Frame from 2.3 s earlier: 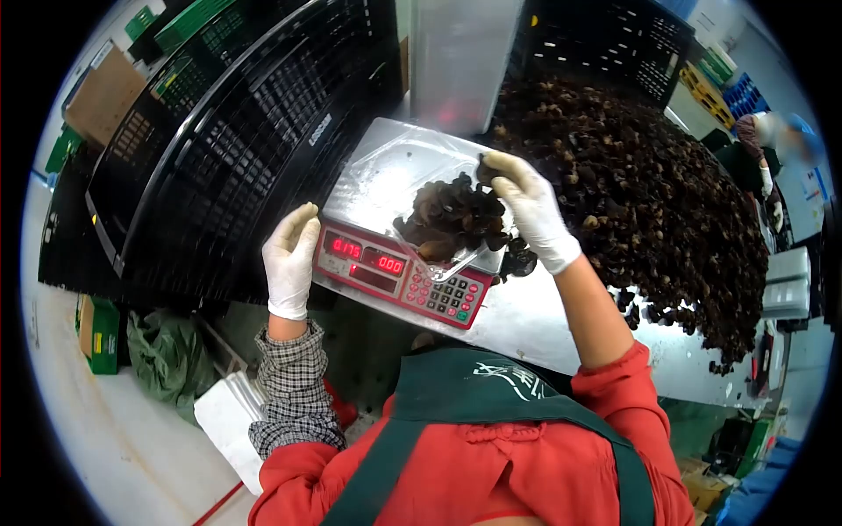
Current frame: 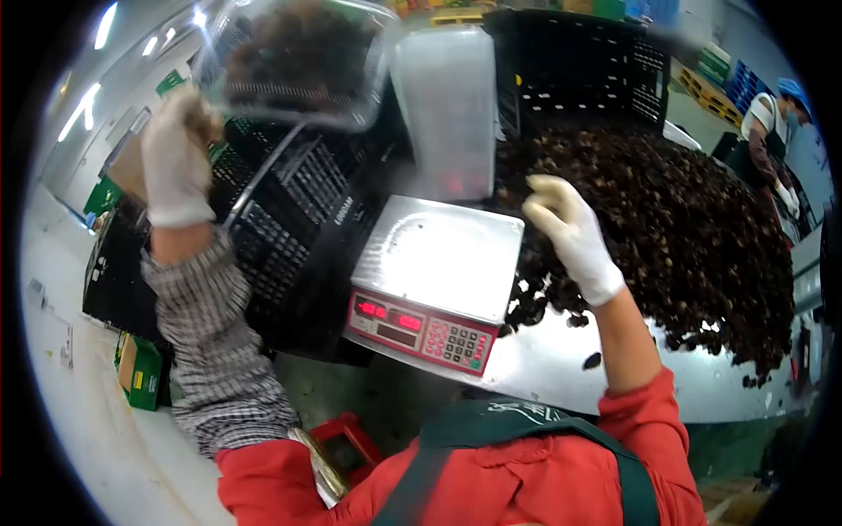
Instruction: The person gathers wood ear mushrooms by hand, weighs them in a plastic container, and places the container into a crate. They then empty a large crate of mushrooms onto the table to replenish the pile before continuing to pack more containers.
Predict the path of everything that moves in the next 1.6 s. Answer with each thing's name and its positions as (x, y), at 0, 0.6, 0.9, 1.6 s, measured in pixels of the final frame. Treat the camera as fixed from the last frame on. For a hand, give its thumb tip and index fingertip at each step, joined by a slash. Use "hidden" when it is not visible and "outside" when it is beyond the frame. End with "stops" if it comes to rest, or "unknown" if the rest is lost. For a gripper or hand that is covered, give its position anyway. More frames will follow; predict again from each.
clear plastic container of wood ear mushrooms: (300, 63) (299, 92) hidden hidden
left hand: (195, 95)/(203, 99) (273, 92)/(275, 95) (291, 124)/(288, 127) (407, 37)/(405, 40)
right hand: (531, 214)/(531, 191) (638, 349)/(637, 345) (636, 364)/(636, 361) (627, 338)/(630, 332)

